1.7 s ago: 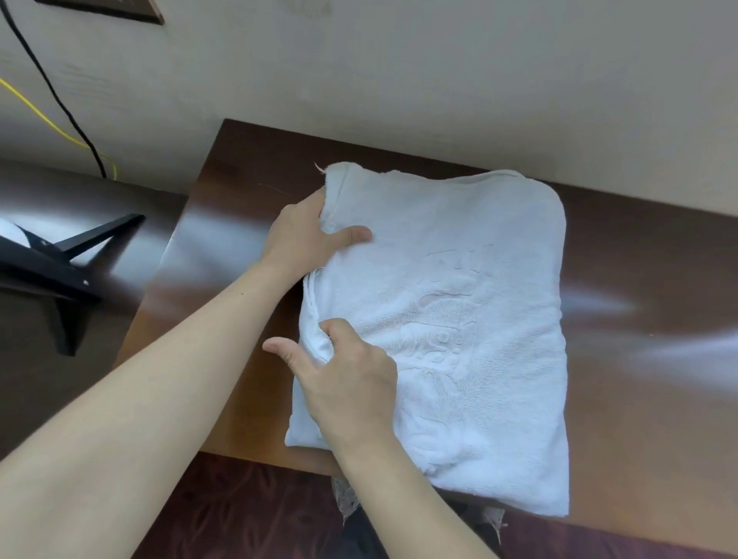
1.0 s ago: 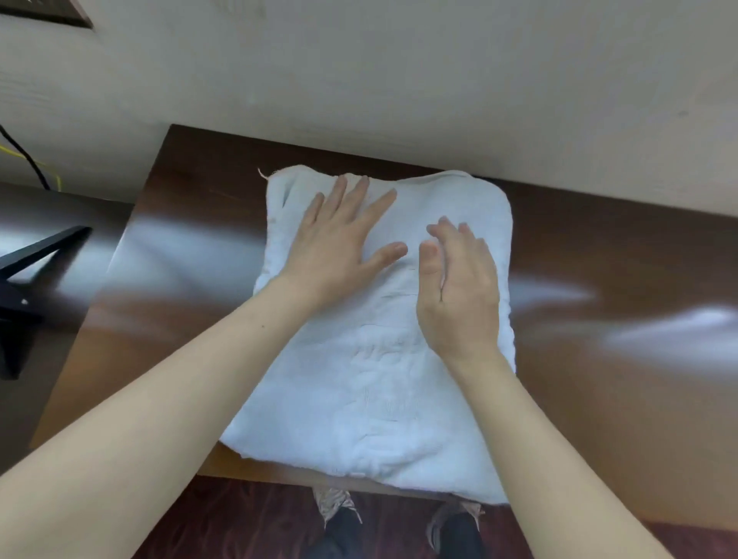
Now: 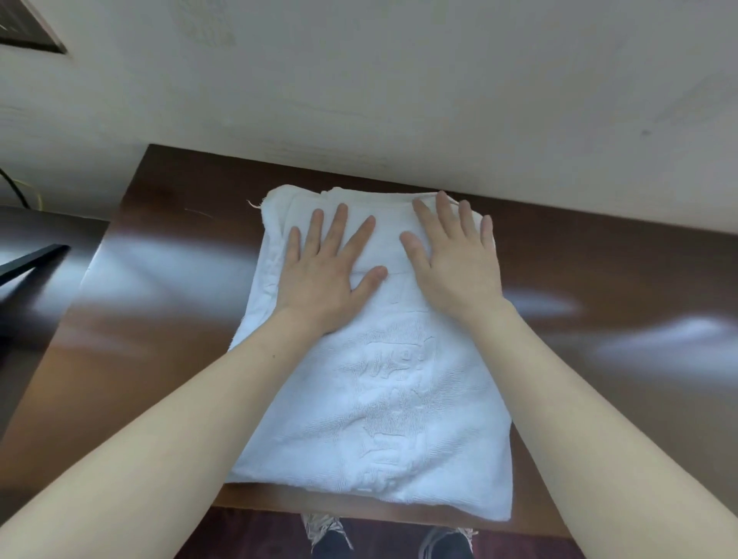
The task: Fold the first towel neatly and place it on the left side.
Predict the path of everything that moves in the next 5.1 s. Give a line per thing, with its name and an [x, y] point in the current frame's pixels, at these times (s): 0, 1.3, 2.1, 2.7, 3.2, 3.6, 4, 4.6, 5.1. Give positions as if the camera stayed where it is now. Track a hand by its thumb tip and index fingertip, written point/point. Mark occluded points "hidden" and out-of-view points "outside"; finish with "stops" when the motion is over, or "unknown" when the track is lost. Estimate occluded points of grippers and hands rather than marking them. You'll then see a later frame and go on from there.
white towel with embossed lettering: [378, 340] [378, 340] [364, 346] [365, 339] [362, 338] [358, 340] [361, 334] [356, 335] [349, 336]
left hand: [380, 266]/[366, 214] [376, 227]/[360, 182] [374, 215]/[322, 209] [388, 204]/[374, 189] [359, 183]/[321, 178] [354, 180]/[307, 195] [335, 176]/[317, 177] [337, 184]/[277, 193] [323, 181]/[278, 188]
right hand: [411, 236]/[422, 202] [442, 241]/[448, 210] [441, 241]/[447, 209] [436, 241]/[446, 208] [421, 241]/[433, 203] [422, 238]/[433, 206] [417, 237]/[431, 202] [409, 233]/[425, 196] [396, 241]/[413, 202]

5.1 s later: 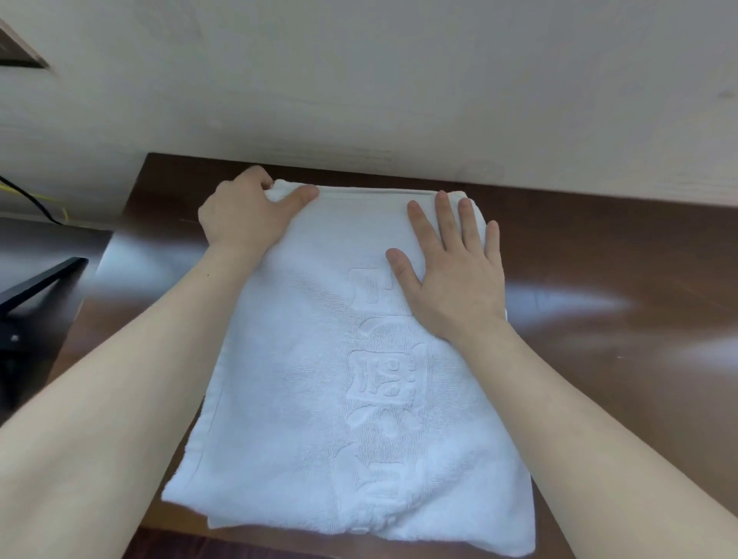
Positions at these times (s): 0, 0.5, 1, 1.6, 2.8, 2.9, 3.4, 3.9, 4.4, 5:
white towel with embossed lettering: [360, 346] [363, 352] [359, 356] [361, 357] [351, 359] [355, 358] [354, 355] [337, 377] [340, 390] [346, 364]
left hand: [317, 183]/[271, 193] [265, 220]/[269, 230] [304, 270]/[250, 227] [290, 266]/[220, 222] [282, 323]/[185, 244] [281, 320]/[181, 250] [227, 392]/[187, 324] [237, 484]/[188, 392] [229, 487]/[173, 409] [348, 389]/[308, 296]
right hand: [397, 249]/[419, 202] [402, 246]/[422, 202] [390, 259]/[411, 211] [392, 257]/[411, 209] [378, 306]/[402, 251] [380, 308]/[404, 253] [377, 365]/[402, 303] [373, 406]/[403, 339] [400, 440]/[430, 367] [402, 386]/[429, 320]

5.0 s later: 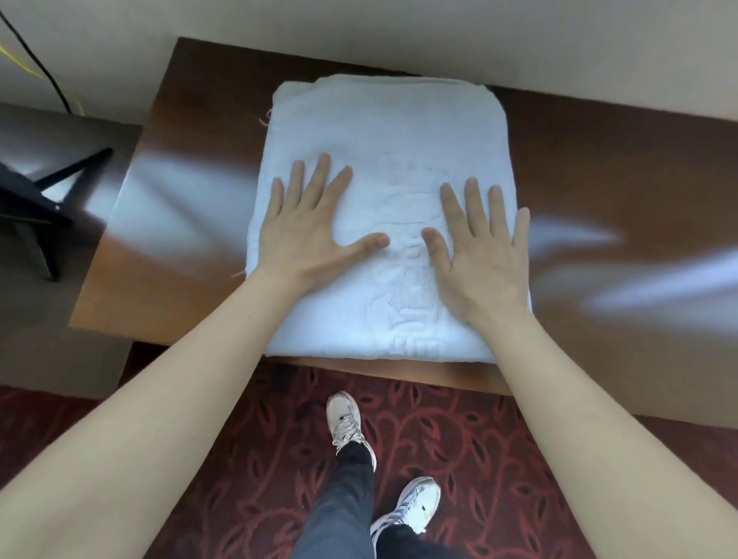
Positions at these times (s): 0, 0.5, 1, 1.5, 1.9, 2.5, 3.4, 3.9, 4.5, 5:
white towel with embossed lettering: [387, 217] [387, 217] [378, 218] [385, 228] [387, 220] [387, 218] [387, 218] [387, 218] [390, 225] [395, 262]
left hand: [384, 235]/[345, 166] [351, 122]/[335, 88] [335, 116]/[328, 96] [330, 103]/[311, 62] [335, 108]/[326, 89] [338, 60]/[332, 46] [367, 158]/[356, 112] [362, 245]/[348, 191] [331, 370]/[335, 303] [327, 395]/[328, 340]
right hand: [431, 230]/[453, 184] [426, 167]/[445, 134] [423, 169]/[445, 133] [426, 167]/[447, 134] [427, 167]/[447, 135] [424, 167]/[444, 136] [425, 165]/[444, 132] [435, 234]/[454, 187] [472, 376]/[467, 305] [467, 439]/[470, 353]

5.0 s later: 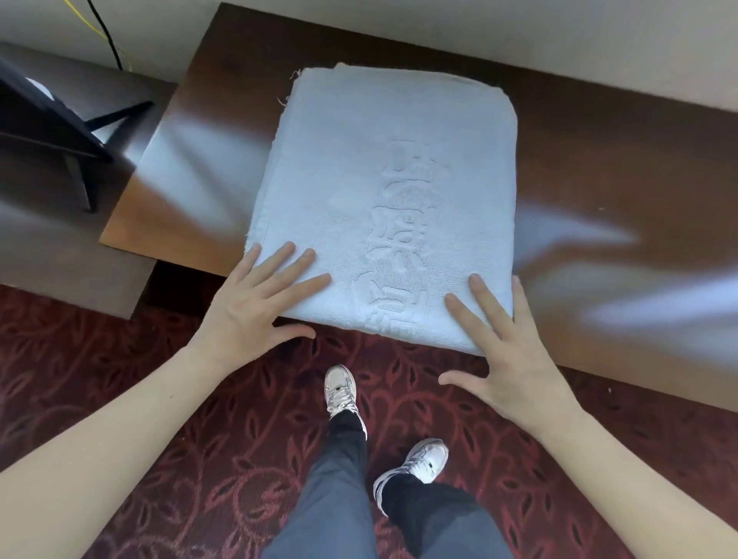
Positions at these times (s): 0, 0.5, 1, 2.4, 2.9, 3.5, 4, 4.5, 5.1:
white towel with embossed lettering: [390, 205] [392, 216] [389, 218] [403, 84] [408, 65] [397, 73] [397, 64] [397, 49] [397, 49]
left hand: [315, 323]/[322, 272] [299, 297]/[314, 277] [316, 297]/[327, 281] [350, 91]/[342, 85] [359, 41]/[353, 37] [362, 40]/[348, 44] [360, 11]/[350, 2] [428, 48]/[416, 32] [396, 46]/[383, 19]
right hand: [440, 377]/[451, 296] [468, 350]/[461, 297] [456, 350]/[446, 289] [499, 82]/[498, 89] [480, 30]/[477, 44] [463, 48]/[499, 41] [459, 50]/[479, 52] outside [423, 31]/[439, 20]

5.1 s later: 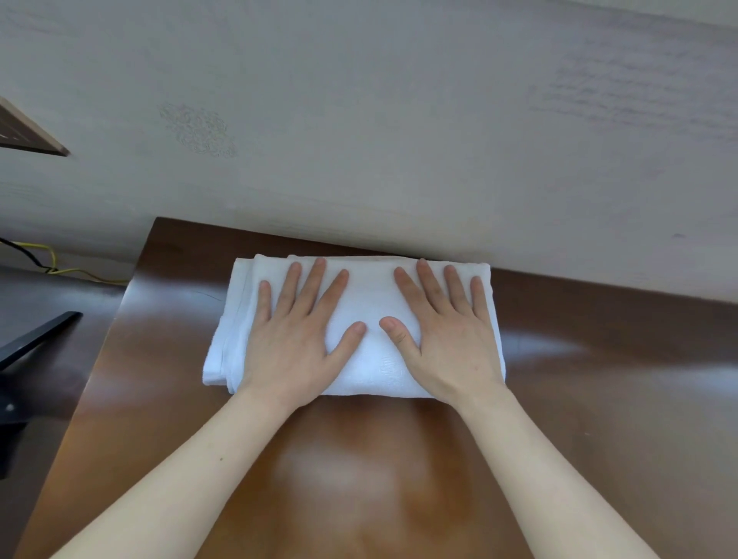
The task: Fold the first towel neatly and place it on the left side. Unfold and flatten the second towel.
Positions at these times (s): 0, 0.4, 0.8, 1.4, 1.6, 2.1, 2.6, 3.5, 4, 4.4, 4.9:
white towel with embossed lettering: [360, 327] [360, 312] [360, 301] [365, 290] stops
left hand: [360, 322]/[341, 269] [343, 295]/[325, 248] [339, 276]/[326, 233] [361, 294]/[351, 251] [361, 294]/[351, 250] [332, 281]/[312, 236] [341, 282]/[327, 237] [322, 272]/[306, 227] [355, 290]/[342, 243] [379, 303]/[364, 248] outside
right hand: [388, 316]/[401, 268] [398, 288]/[413, 253] [400, 273]/[417, 243] [391, 278]/[412, 245] [360, 292]/[382, 248] [433, 298]/[462, 261] [404, 293]/[425, 255] [428, 281]/[459, 245] [400, 302]/[425, 259] [420, 307]/[440, 257] outside

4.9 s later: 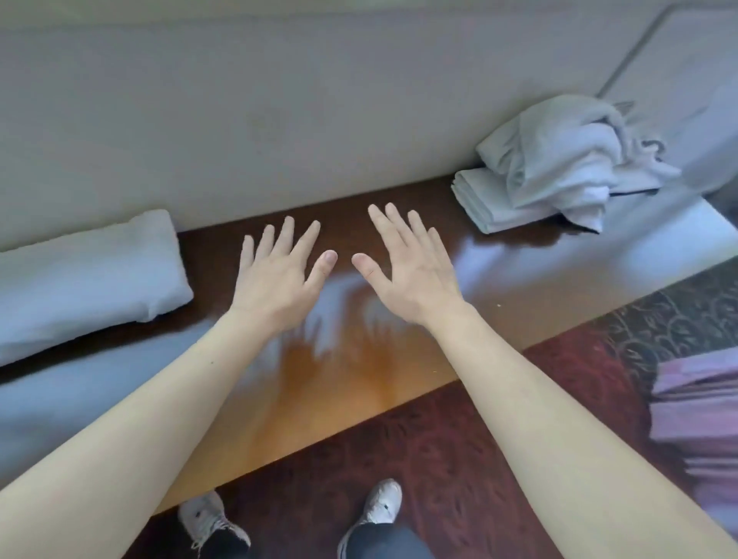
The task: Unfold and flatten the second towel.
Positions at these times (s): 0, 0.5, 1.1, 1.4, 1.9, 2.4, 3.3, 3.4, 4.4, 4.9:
white towel with frayed edge: [567, 167] [567, 167] [567, 167] [567, 167] [567, 167] [586, 161] [602, 150] [598, 153] [378, 239] [362, 278]
left hand: [331, 255]/[314, 224] [547, 216]/[518, 184] [622, 144]/[592, 123] [628, 131]/[603, 102] [611, 142]/[592, 104] [624, 121]/[598, 107] [669, 65]/[631, 47] [660, 67]/[620, 55] [367, 148]/[299, 134] [327, 271]/[287, 259]
right hand: [358, 256]/[373, 207] [578, 212]/[591, 177] [632, 149]/[634, 128] [635, 130]/[637, 111] [602, 132]/[597, 121] [627, 114]/[621, 122] [638, 106]/[630, 93] [639, 104]/[634, 99] [443, 169]/[419, 137] [411, 211]/[383, 206]

